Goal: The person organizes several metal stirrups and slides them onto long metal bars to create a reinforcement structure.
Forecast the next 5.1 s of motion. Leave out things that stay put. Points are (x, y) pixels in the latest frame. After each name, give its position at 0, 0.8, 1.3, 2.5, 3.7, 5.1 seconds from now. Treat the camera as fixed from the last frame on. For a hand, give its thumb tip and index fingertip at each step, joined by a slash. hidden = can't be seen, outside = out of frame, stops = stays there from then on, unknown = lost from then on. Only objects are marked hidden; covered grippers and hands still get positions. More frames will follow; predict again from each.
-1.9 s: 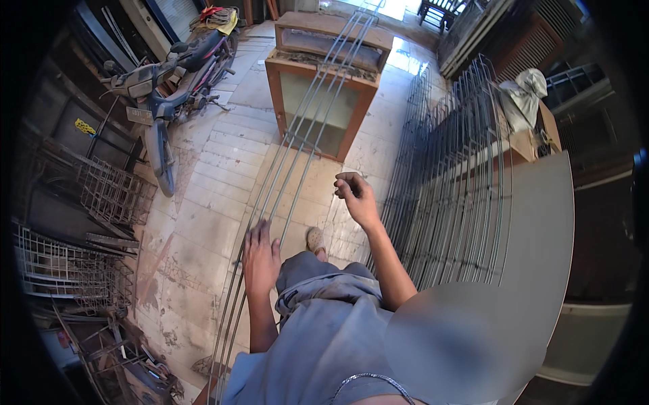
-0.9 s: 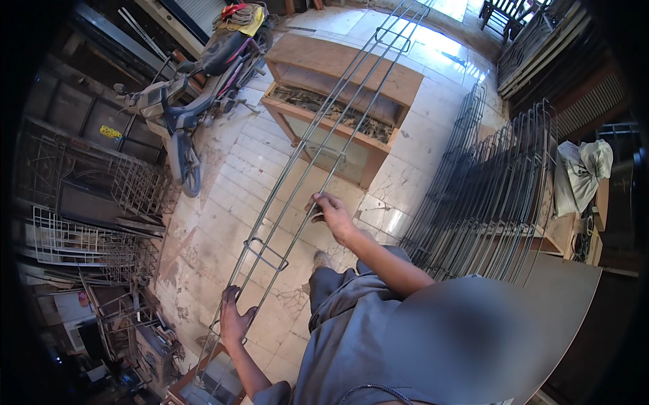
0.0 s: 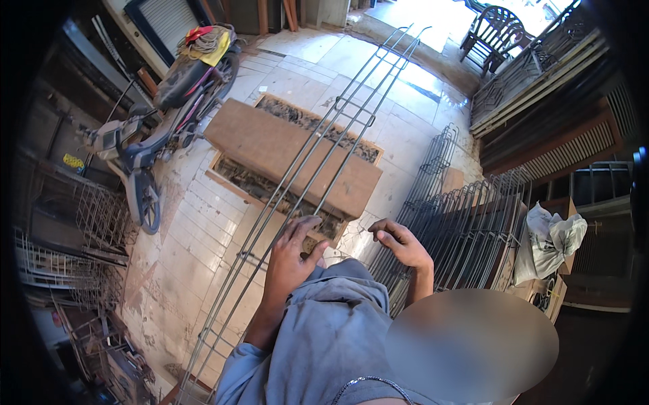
long steel rebar cage with stirrups: (264, 243) (299, 186) (313, 171) (324, 155) (300, 192) (258, 265)
left hand: (328, 245)/(318, 221) (331, 170)/(310, 155) (330, 168)/(309, 149) (332, 166)/(307, 153) (326, 151)/(311, 146) (346, 244)/(321, 249)
right hand: (378, 233)/(374, 232) (371, 105)/(356, 90) (372, 109)/(353, 89) (421, 44)/(416, 44) (424, 43)/(419, 39) (409, 138)/(407, 138)

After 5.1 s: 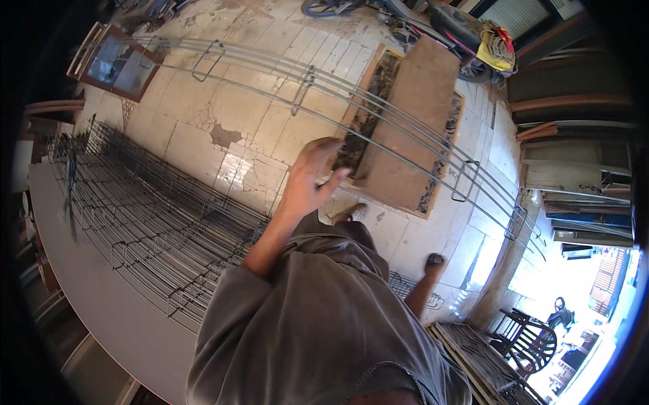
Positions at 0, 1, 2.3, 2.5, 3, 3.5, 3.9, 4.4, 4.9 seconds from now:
thin tie wire: hidden hidden hidden hidden (271, 150) (299, 131) (289, 132) (279, 133) (253, 143)
left hand: (345, 170)/(339, 141) (351, 140)/(340, 133) (329, 133)/(332, 125) (310, 132)/(315, 126) (276, 149)/(285, 142) (300, 132)/(304, 124) (284, 135)/(287, 127) (271, 135)/(275, 129) (246, 142)/(250, 136)
right hand: (432, 253)/(431, 251) (351, 214)/(355, 212) (340, 143)/(356, 128) (349, 143)/(368, 131) (351, 143)/(371, 133) (354, 153)/(374, 144) (356, 155)/(374, 151) (367, 144)/(372, 147) (345, 144)/(345, 143)

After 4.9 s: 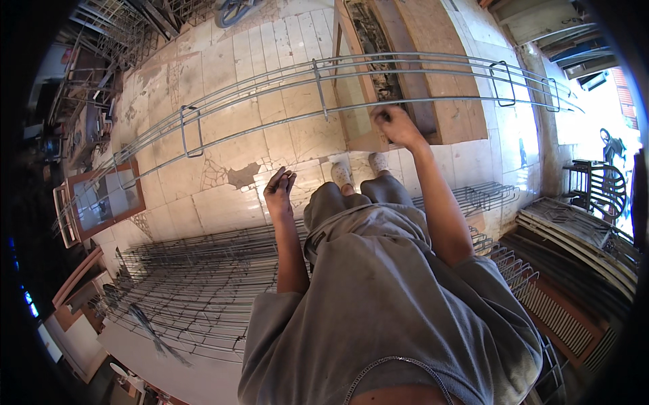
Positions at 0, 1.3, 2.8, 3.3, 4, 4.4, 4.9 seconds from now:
thin tie wire: (291, 172) hidden hidden hidden hidden hidden (596, 175)
left hand: (284, 177)/(284, 169) (295, 202)/(291, 191) (435, 221)/(424, 230) (515, 218)/(521, 175) (588, 181)/(591, 173) (601, 161)/(602, 157) (607, 179)/(604, 178)
right hand: (378, 115)/(377, 113) (425, 97)/(419, 91) (516, 176)/(499, 199) (556, 182)/(542, 196) (576, 161)/(575, 145) (586, 163)/(580, 149) (592, 186)/(587, 185)

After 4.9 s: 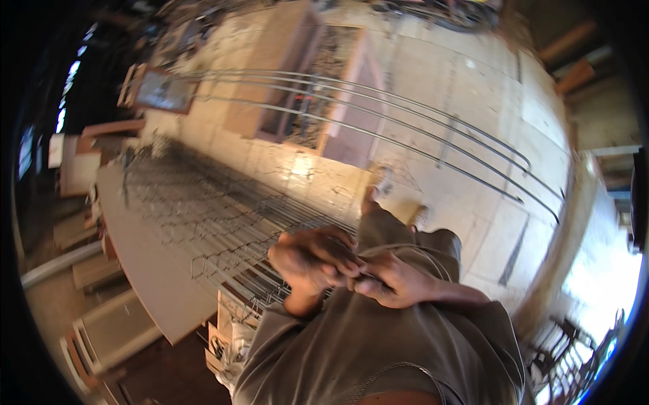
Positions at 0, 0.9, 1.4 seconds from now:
thin tie wire: (363, 273) (410, 262) (381, 239)
left hand: (340, 285)/(334, 274) (358, 231)/(388, 238) (327, 229)/(349, 210)
right hand: (355, 287)/(357, 281) (419, 257)/(421, 283) (393, 237)/(406, 263)

